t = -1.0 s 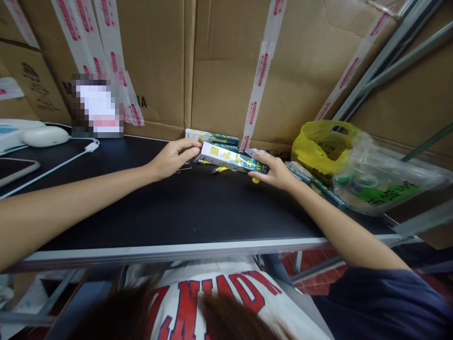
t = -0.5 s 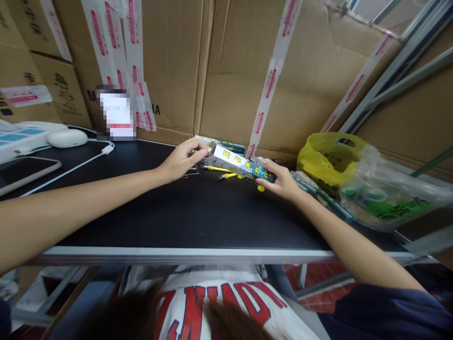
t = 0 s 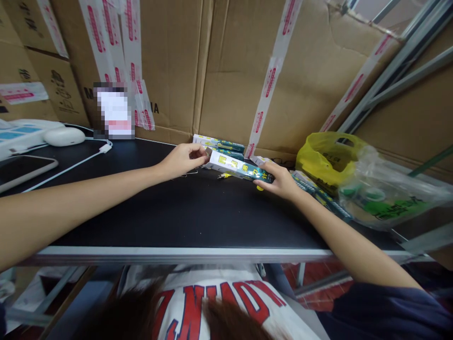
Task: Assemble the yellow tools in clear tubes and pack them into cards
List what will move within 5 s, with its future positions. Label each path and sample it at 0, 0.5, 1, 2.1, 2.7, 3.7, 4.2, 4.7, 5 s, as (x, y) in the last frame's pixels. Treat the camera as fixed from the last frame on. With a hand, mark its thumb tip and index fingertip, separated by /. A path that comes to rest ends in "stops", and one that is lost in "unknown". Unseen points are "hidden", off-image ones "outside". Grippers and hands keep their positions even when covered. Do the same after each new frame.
white and teal carton: (237, 165) (242, 163) (232, 167) (238, 165) (238, 166) (237, 167) (235, 171) (233, 172) (229, 157)
left hand: (208, 159)/(203, 162) (209, 153)/(208, 154) (206, 154)/(205, 157) (207, 163)/(210, 142) (209, 161)/(206, 157) (211, 154)/(205, 151) (212, 157)/(219, 155) (214, 161)/(214, 150) (201, 147)/(201, 142)
right hand: (254, 182)/(256, 173) (255, 180)/(258, 173) (250, 184)/(252, 177) (252, 181)/(253, 172) (253, 182)/(253, 173) (252, 183)/(253, 173) (251, 185)/(252, 175) (246, 186)/(248, 174) (272, 155)/(273, 163)

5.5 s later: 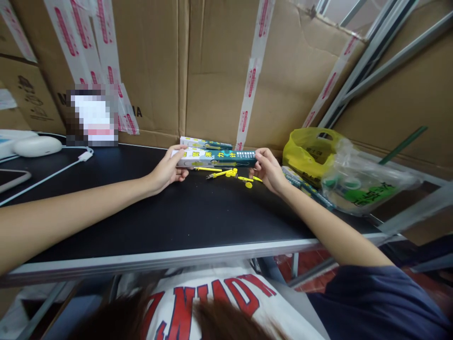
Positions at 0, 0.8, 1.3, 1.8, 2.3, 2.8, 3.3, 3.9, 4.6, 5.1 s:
white and teal carton: (216, 159) (206, 130) (204, 146) stops
yellow rod with spring: (218, 174) (218, 174) (218, 174) (218, 174) (213, 176) (198, 188) (209, 175) (210, 184) (210, 181) (208, 177)
small yellow cap: hidden hidden hidden hidden hidden hidden hidden (232, 173) (233, 170) (222, 173)
left hand: (186, 151)/(187, 149) (179, 127)/(175, 126) (180, 145)/(182, 147) unknown
right hand: (255, 153)/(258, 156) (233, 136)/(238, 135) (229, 150)/(233, 148) (230, 151)/(234, 148) (221, 177)/(218, 175) (202, 193)/(206, 192) (220, 177)/(217, 175) (234, 174)/(231, 172) (232, 164)/(229, 166) (219, 173)/(227, 173)

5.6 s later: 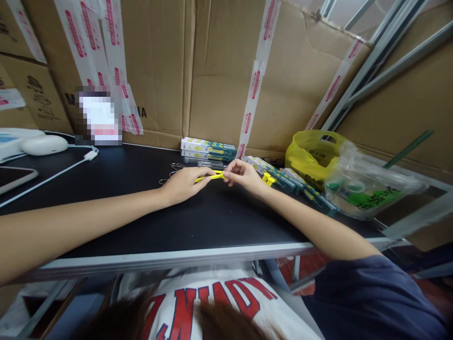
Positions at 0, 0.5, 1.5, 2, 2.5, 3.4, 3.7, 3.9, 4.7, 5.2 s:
yellow rod with spring: (210, 178) (211, 177) (208, 183) (210, 181) (211, 171) (198, 163) (180, 143) (177, 137) (200, 178) (201, 185)
small yellow cap: (224, 176) (223, 174) (215, 182) (202, 181) hidden hidden hidden hidden hidden hidden
metal hook: (169, 179) (169, 179) (169, 179) (169, 179) (169, 179) (169, 179) (169, 179) (170, 179) (218, 182) (222, 185)
bunch of metal hooks: (177, 168) (177, 168) (177, 168) (177, 168) (177, 168) (177, 168) (177, 168) (176, 170) (217, 178) (220, 178)
left hand: (210, 179)/(215, 177) (210, 179)/(216, 177) (214, 188)/(215, 179) (209, 183)/(213, 177) (209, 175)/(214, 173) (204, 165)/(205, 164) (189, 144)/(190, 144) (183, 138)/(184, 139) (205, 180)/(205, 180) (205, 185)/(205, 186)
right hand: (222, 175)/(228, 173) (223, 177)/(227, 170) (218, 180)/(222, 178) (221, 175)/(224, 175) (220, 175)/(222, 174) (237, 172)/(237, 172) (200, 184)/(195, 180) (170, 177)/(169, 167) (221, 181)/(213, 179) (222, 180)/(220, 181)

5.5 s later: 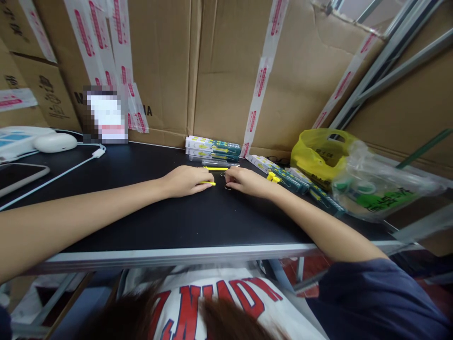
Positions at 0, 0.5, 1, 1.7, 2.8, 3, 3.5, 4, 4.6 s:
metal hook: (229, 186) (231, 189) (235, 191) (221, 188) (220, 185) stops
right hand: (229, 184)/(229, 185) (235, 187)/(235, 188) (242, 191)/(240, 191) (217, 187)/(221, 187) (219, 184)/(224, 185) (219, 184)/(224, 185) (220, 185)/(225, 187) (219, 186)/(227, 188) (218, 185)/(228, 187)

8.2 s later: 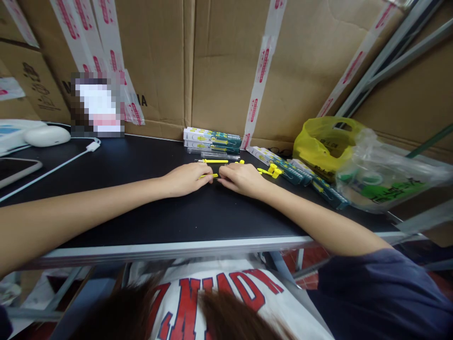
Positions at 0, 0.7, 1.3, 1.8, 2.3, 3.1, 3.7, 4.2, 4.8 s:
left hand: (212, 177)/(210, 184) (213, 177)/(212, 183) (212, 177)/(211, 183) (211, 177)/(212, 183) (213, 175)/(215, 174) (214, 176)/(215, 178) (213, 178)/(213, 182) (214, 178)/(213, 183) (215, 175)/(215, 173)

